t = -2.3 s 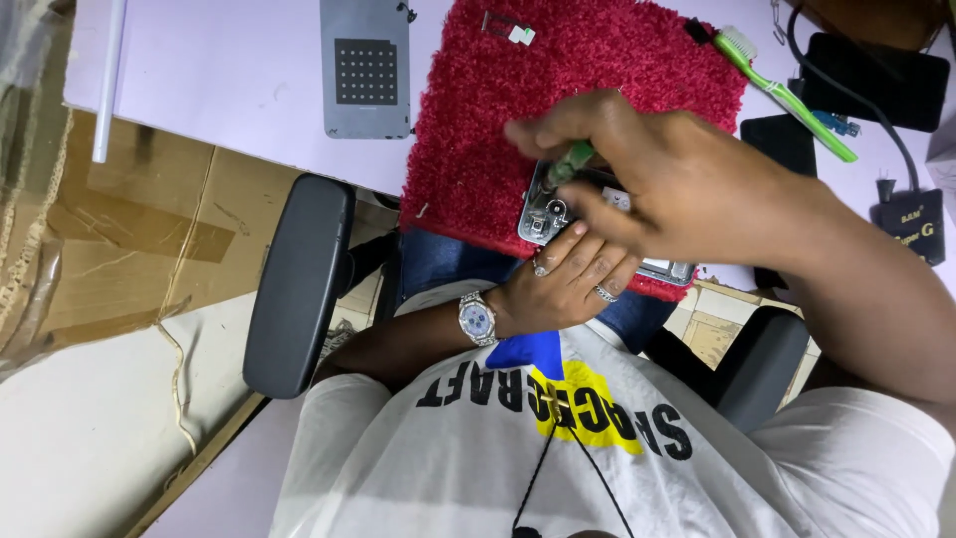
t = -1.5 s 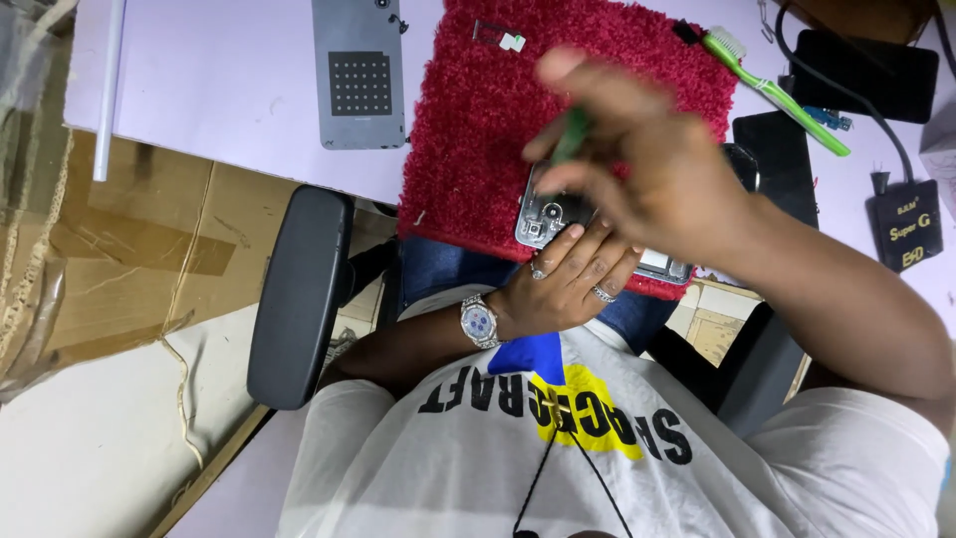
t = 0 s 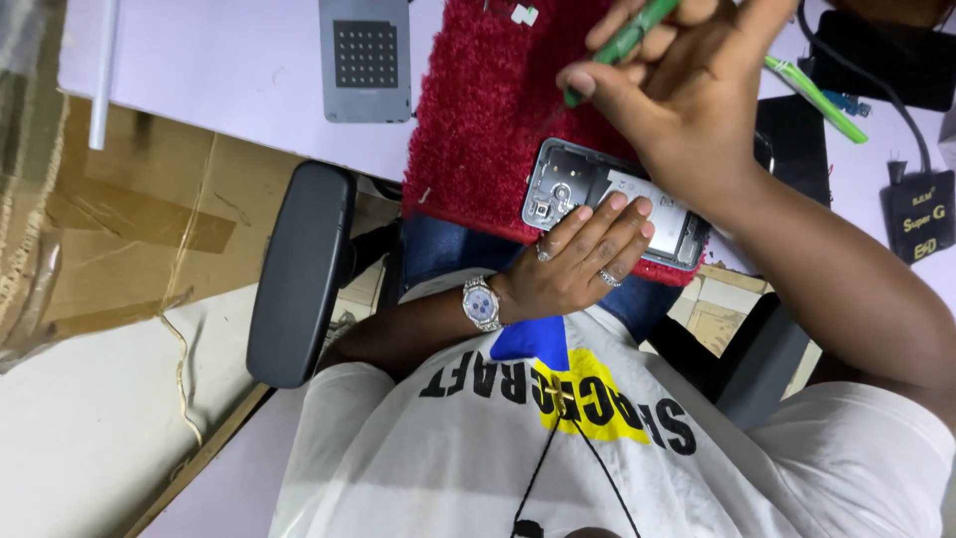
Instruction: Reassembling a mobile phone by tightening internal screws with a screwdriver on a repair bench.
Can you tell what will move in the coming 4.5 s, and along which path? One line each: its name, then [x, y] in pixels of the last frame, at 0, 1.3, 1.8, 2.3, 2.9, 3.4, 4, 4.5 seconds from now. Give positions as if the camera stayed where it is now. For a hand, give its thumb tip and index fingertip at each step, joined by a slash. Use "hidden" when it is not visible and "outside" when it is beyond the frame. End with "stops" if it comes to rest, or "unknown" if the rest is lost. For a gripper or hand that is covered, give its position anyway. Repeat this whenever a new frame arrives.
green precision screwdriver with black cap: [620, 45] [605, 129] [606, 127] [607, 121] [617, 121] [612, 123] [582, 207] [557, 196]
left hand: [628, 260]/[652, 226] [630, 262]/[644, 236] [631, 259]/[646, 236] [573, 256]/[535, 249] [567, 249]/[530, 217] [568, 248]/[527, 215] [607, 272]/[615, 265] [622, 273]/[639, 250]
right hand: [579, 71]/outside [571, 156]/[659, 70] [569, 155]/[656, 68] [571, 156]/[658, 59] [578, 151]/[675, 59] [573, 155]/[664, 63] [570, 231]/[585, 194] [536, 228]/[518, 172]

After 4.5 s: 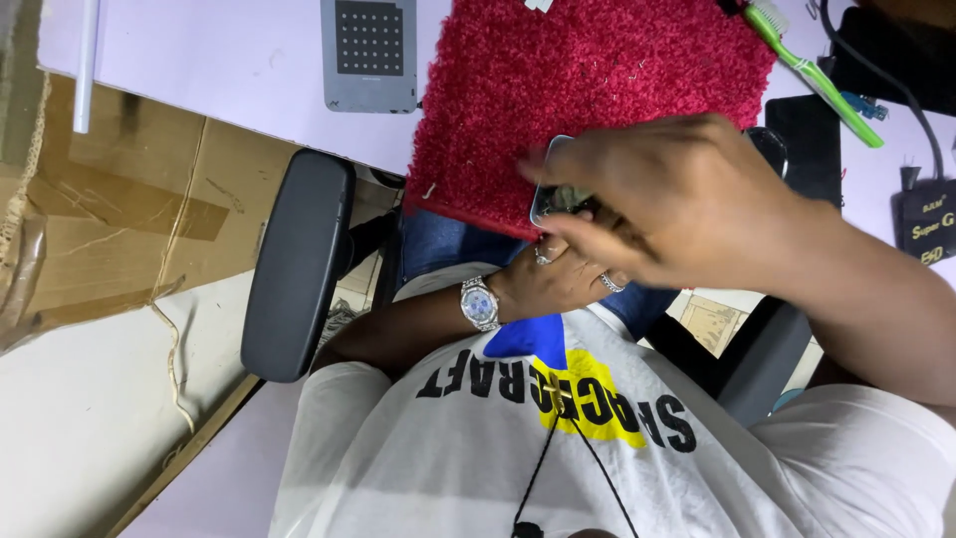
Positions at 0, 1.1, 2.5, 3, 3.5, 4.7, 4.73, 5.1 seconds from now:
green precision screwdriver with black cap: [569, 196] [590, 182] outside outside [734, 9] [712, 101] [713, 101] [708, 110]
left hand: [625, 271]/[644, 248] [623, 253]/[639, 241] [638, 241]/[650, 228] [637, 241]/[650, 231] [641, 235]/[648, 231] [636, 245]/[649, 230] [636, 245]/[649, 230] [640, 239]/[649, 232]
right hand: [546, 229]/[529, 169] [554, 224]/[576, 168] outside outside outside [672, 96]/[779, 19] [672, 98]/[779, 18] [657, 110]/[767, 32]

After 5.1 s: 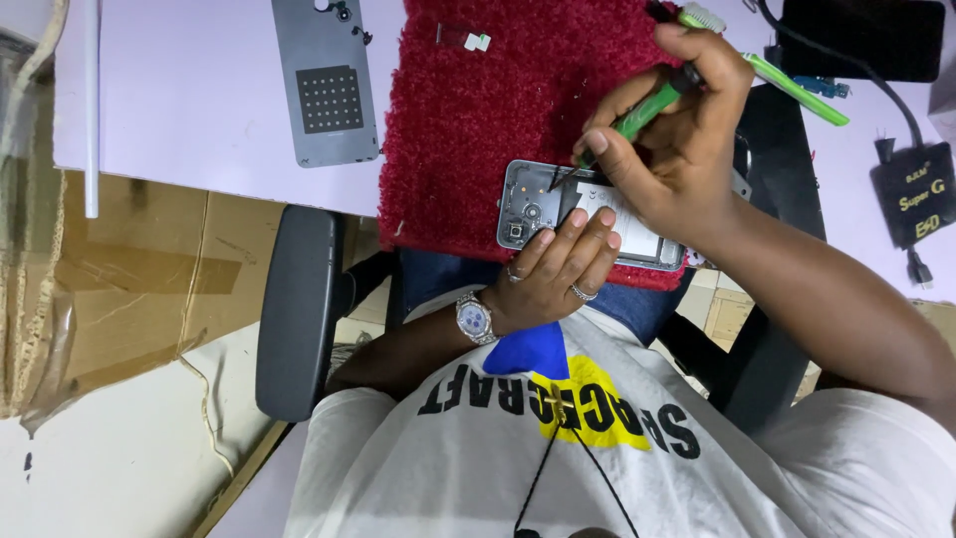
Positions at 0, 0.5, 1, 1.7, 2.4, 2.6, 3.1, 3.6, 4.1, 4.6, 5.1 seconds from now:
green precision screwdriver with black cap: [630, 124] [614, 182] [585, 170] [590, 153] [574, 162] [579, 150] [624, 58] [596, 72] [599, 71] [654, 171] [640, 172]
left hand: [614, 246]/[616, 239] [608, 265]/[616, 245] [607, 246]/[617, 242] [610, 244]/[615, 240] [600, 250]/[613, 243] [606, 250]/[617, 242] [608, 246]/[617, 241] [614, 247]/[617, 242] [613, 247]/[619, 242] [613, 273]/[622, 268] [607, 265]/[617, 267]
right hand: [589, 129]/[661, 49] [560, 198]/[612, 179] [544, 204]/[559, 144] [564, 189]/[583, 121] [544, 201]/[554, 118] [551, 186]/[553, 109] [580, 70]/outside [552, 83]/[625, 5] [555, 86]/[632, 1] [614, 172]/[706, 102] [600, 170]/[681, 108]

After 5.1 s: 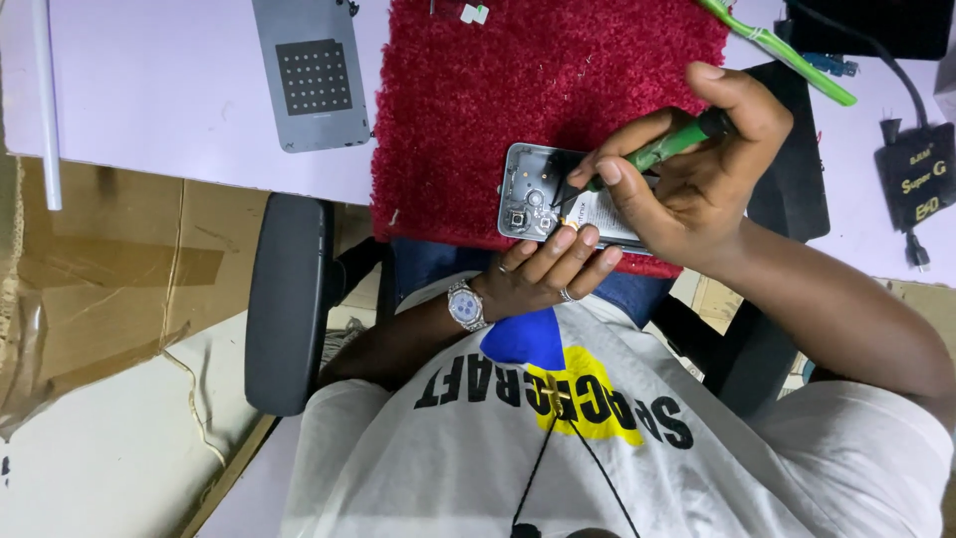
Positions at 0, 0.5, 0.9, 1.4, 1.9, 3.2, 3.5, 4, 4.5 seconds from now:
green precision screwdriver with black cap: [648, 157] [646, 156] [645, 154] [639, 157] [624, 200] [591, 178] [592, 163] [588, 183] [587, 179]
left hand: [603, 251]/[615, 253] [603, 251]/[613, 253] [604, 253]/[613, 253] [603, 251]/[613, 253] [604, 251]/[614, 253] [627, 266]/[650, 252] [626, 265]/[647, 253] [621, 264]/[642, 253] [630, 262]/[649, 249]
right hand: [604, 154]/[697, 87] [603, 154]/[694, 82] [602, 153]/[691, 80] [599, 156]/[687, 85] [593, 237]/[579, 210] [550, 219]/[583, 162] [560, 216]/[566, 117] [544, 225]/[581, 175] [558, 217]/[562, 163]

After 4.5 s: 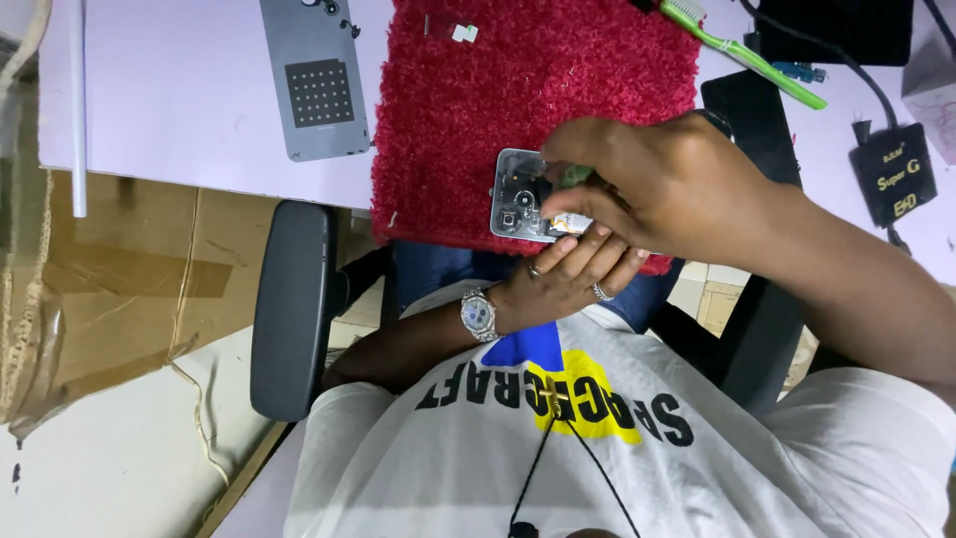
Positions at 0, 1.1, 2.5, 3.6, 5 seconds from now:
green precision screwdriver with black cap: [574, 176] [629, 67] [631, 71] [653, 71] [575, 234]
left hand: [625, 264]/[641, 249] [634, 259]/[645, 246] [631, 262]/[644, 247] [632, 263]/[646, 248] [620, 273]/[627, 263]
right hand: [549, 213]/[551, 162] [596, 65]/[653, 12] [595, 71]/[653, 21] [622, 59]/[694, 21] [562, 227]/[541, 231]

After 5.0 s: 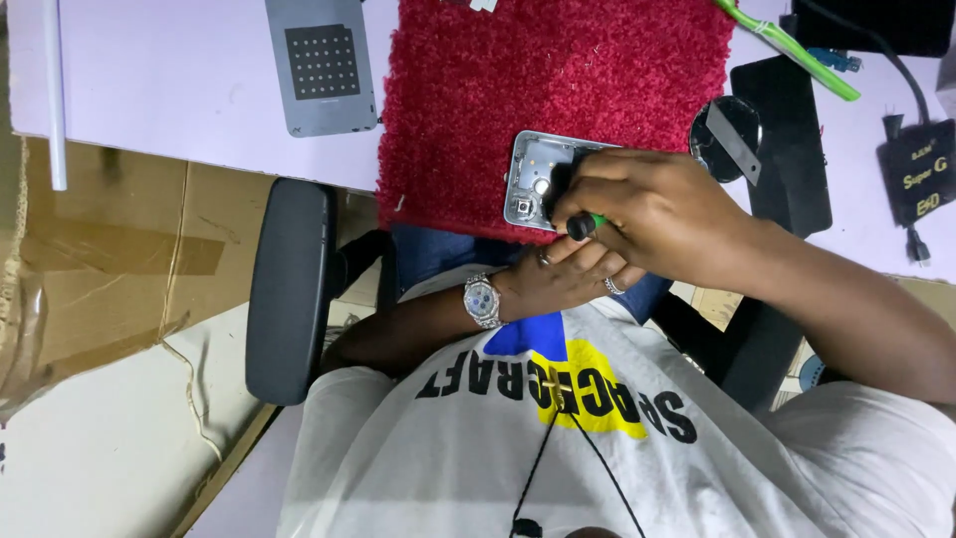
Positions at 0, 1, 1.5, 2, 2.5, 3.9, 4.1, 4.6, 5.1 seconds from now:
green precision screwdriver with black cap: [592, 223] [618, 178] [829, 238] [691, 266] [675, 253] [671, 245] [670, 246] [594, 238] [601, 221]
left hand: [631, 263]/[640, 253] [565, 249]/[555, 254] [557, 245]/[540, 224] [542, 225]/[540, 231] [543, 224]/[541, 229] [541, 224]/[542, 228] [541, 221]/[543, 227] [544, 221]/[544, 224] [543, 229]/[526, 228]
right hand: [577, 215]/[556, 219] [608, 185]/[578, 183] [680, 307]/[884, 196] [660, 263]/[812, 279] [649, 240]/[783, 268] [646, 228]/[782, 257] [644, 232]/[777, 262] [558, 256]/[602, 256] [570, 260]/[573, 195]

